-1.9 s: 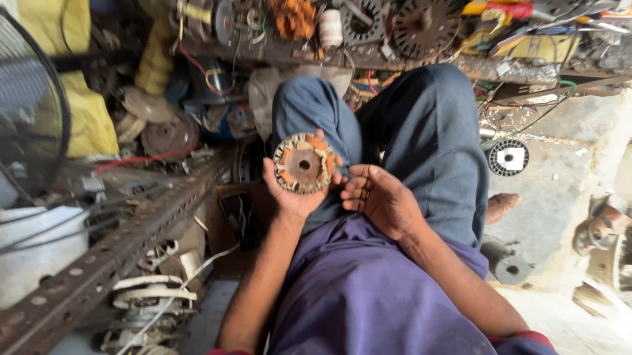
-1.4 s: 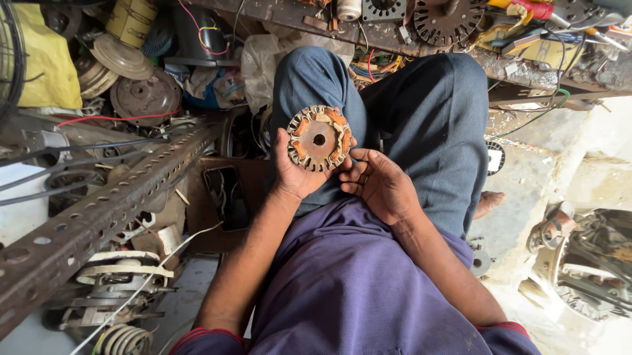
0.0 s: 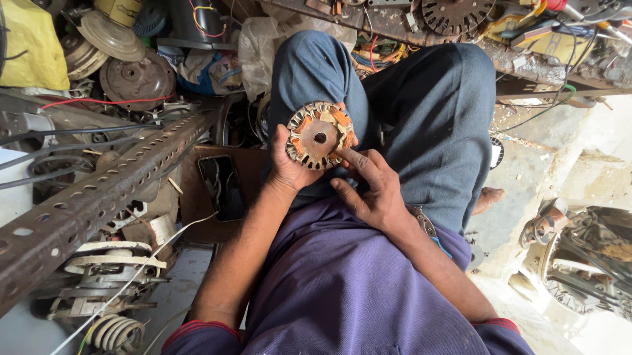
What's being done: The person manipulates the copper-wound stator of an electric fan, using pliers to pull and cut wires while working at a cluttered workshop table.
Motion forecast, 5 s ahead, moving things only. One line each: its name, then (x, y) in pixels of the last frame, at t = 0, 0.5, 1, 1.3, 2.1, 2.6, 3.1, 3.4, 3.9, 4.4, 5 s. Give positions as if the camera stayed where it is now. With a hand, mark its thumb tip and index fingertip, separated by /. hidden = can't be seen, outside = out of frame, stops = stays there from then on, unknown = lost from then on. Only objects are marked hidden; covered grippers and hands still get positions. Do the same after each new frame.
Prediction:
round copper-wound fan stator: (320, 136) (320, 136) (320, 136) (321, 137) (339, 152) (340, 157) (346, 164) (337, 162) (313, 145) (394, 215) (365, 193)
left hand: (273, 126)/(342, 105) (276, 126)/(341, 107) (274, 126)/(339, 106) (276, 128)/(342, 107) (311, 155)/(358, 125) (316, 163)/(365, 135) (321, 173)/(368, 143) (310, 167)/(358, 139) (277, 132)/(337, 119) (352, 177)/(411, 181) (276, 108)/(353, 98)
right hand: (337, 180)/(343, 150) (340, 176)/(346, 159) (368, 151)/(361, 153) (369, 151)/(361, 152) (369, 154)/(372, 144) (364, 159)/(373, 154) (365, 158)/(369, 142) (368, 155)/(370, 150) (404, 196)/(414, 180) (458, 208)/(437, 178) (414, 214)/(385, 177)

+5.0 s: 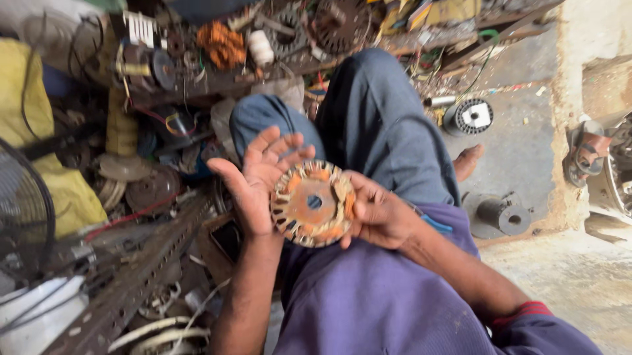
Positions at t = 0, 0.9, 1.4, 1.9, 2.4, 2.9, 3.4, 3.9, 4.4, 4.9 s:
round copper-wound fan stator: (314, 203) (317, 200) (292, 189) (306, 185) (302, 173) (302, 180) (312, 176) (302, 167) (367, 199) (364, 206)
left hand: (211, 168)/(276, 134) (335, 241)/(296, 161) (265, 238)/(280, 150) (237, 210)/(279, 139) (259, 182)/(286, 128) (271, 187)/(279, 140) (305, 175)/(292, 138) (320, 179)/(287, 130) (387, 230)/(381, 159) (375, 230)/(361, 165)
right hand: (359, 204)/(330, 183) (332, 201)/(330, 182) (337, 236)/(335, 174) (338, 221)/(338, 154) (335, 209)/(339, 151) (328, 207)/(329, 194) (341, 212)/(344, 208) (366, 200)/(367, 197) (392, 161)/(346, 171) (392, 169)/(345, 180)

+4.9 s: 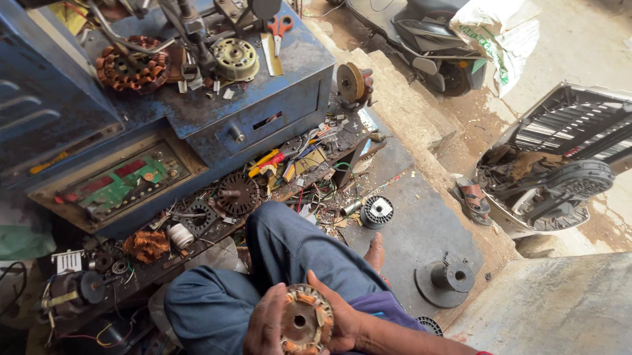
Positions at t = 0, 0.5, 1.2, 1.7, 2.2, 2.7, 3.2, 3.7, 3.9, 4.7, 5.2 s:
round copper-wound fan stator: (301, 320) (272, 313) (261, 327) (251, 334) (264, 330) (291, 315) (287, 296) (302, 263) (299, 268) stops
left hand: (318, 336)/(276, 288) (297, 337)/(236, 291) (286, 342)/(227, 307) (277, 344)/(233, 291) (278, 321)/(236, 274) (303, 303)/(267, 257) (323, 290)/(290, 244) (326, 281)/(283, 243) (328, 286)/(278, 250) (335, 289)/(286, 247) (329, 304)/(286, 252)
right hand: (311, 275)/(279, 306) (299, 345)/(288, 329) (300, 315)/(296, 306) outside/(622, 190) (620, 238)/(549, 182) (362, 259)/(382, 240) (331, 267)/(340, 242) (350, 249)/(356, 235) (351, 247)/(356, 233) (354, 242)/(360, 224) (356, 240)/(361, 223)

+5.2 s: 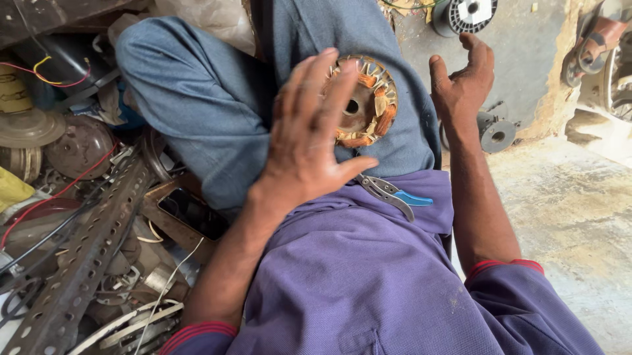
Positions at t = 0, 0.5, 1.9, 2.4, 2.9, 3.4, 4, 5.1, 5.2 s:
round copper-wound fan stator: (355, 103) (273, 116) (341, 135) (352, 91) (356, 89) (357, 88) (356, 86) (356, 82) (357, 80)
left hand: (371, 160)/(346, 69) (208, 131)/(284, 47) (228, 93)/(345, 62) (253, 63)/(356, 41) (260, 63)/(359, 38) (262, 60)/(359, 37) (259, 59)/(360, 31) (282, 78)/(378, 37) (285, 79)/(380, 37)
right hand: (436, 60)/(462, 35) (433, 62)/(458, 38) (341, 183)/(339, 89) (347, 151)/(356, 97) (359, 130)/(356, 121) (347, 140)/(346, 125) (387, 112)/(384, 115) (426, 117)/(428, 105) (397, 138)/(405, 118)

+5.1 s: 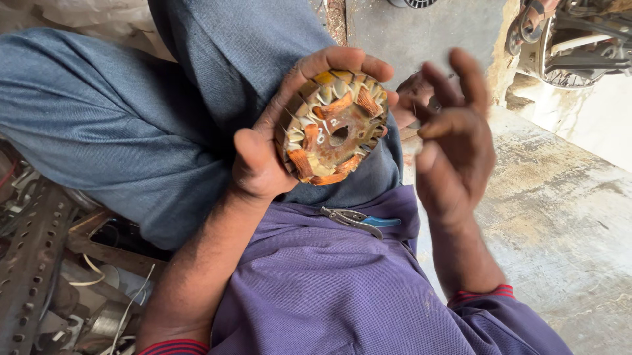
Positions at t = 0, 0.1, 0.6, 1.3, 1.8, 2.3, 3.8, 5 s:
round copper-wound fan stator: (335, 128) (337, 127) (332, 121) (321, 124) (312, 141) (316, 139) (324, 142) (322, 140)
blue-handled cutting pliers: (355, 221) (355, 221) (355, 221) (352, 220) (354, 213) (386, 218) (281, 221) (320, 220)
left hand: (232, 146)/(354, 54) (238, 149)/(357, 54) (224, 136)/(351, 51) (185, 107)/(320, 39) (180, 117)/(314, 58) (184, 118)/(318, 58) (203, 126)/(330, 58) (192, 127)/(327, 59)
right hand: (415, 158)/(415, 138) (382, 182)/(390, 157) (346, 171)/(346, 154) (364, 247)/(368, 221) (367, 245)/(377, 227) (376, 269)/(359, 241) (314, 248)/(312, 223) (322, 269)/(308, 251)

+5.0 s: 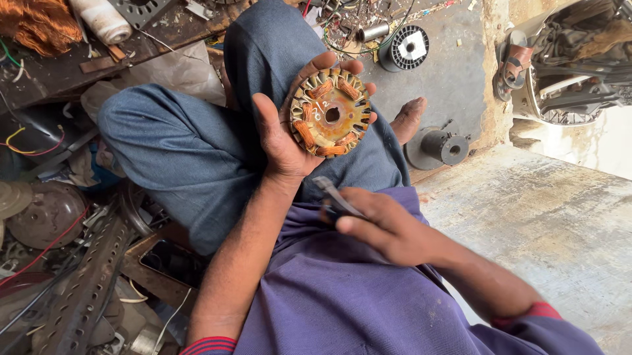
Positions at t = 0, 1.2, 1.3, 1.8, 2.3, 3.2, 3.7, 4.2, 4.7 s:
round copper-wound fan stator: (331, 112) (335, 113) (335, 113) (336, 111) (336, 112) (331, 144) (340, 149) (347, 144) (348, 124)
blue-handled cutting pliers: (338, 200) (350, 185) (350, 185) (352, 185) (356, 184) (364, 195) (369, 198) (367, 196) (382, 174)
left hand: (249, 100)/(331, 62) (258, 107)/(335, 63) (258, 107)/(335, 63) (263, 110)/(335, 63) (264, 112)/(335, 63) (293, 172)/(321, 90) (301, 169)/(322, 91) (331, 157)/(331, 86) (310, 128)/(325, 74)
right hand: (340, 227)/(329, 219) (359, 202)/(334, 216) (360, 202)/(334, 215) (364, 203)/(335, 205) (369, 208)/(338, 199) (379, 220)/(346, 214) (365, 225)/(361, 207) (358, 210)/(351, 199) (365, 191)/(371, 194)

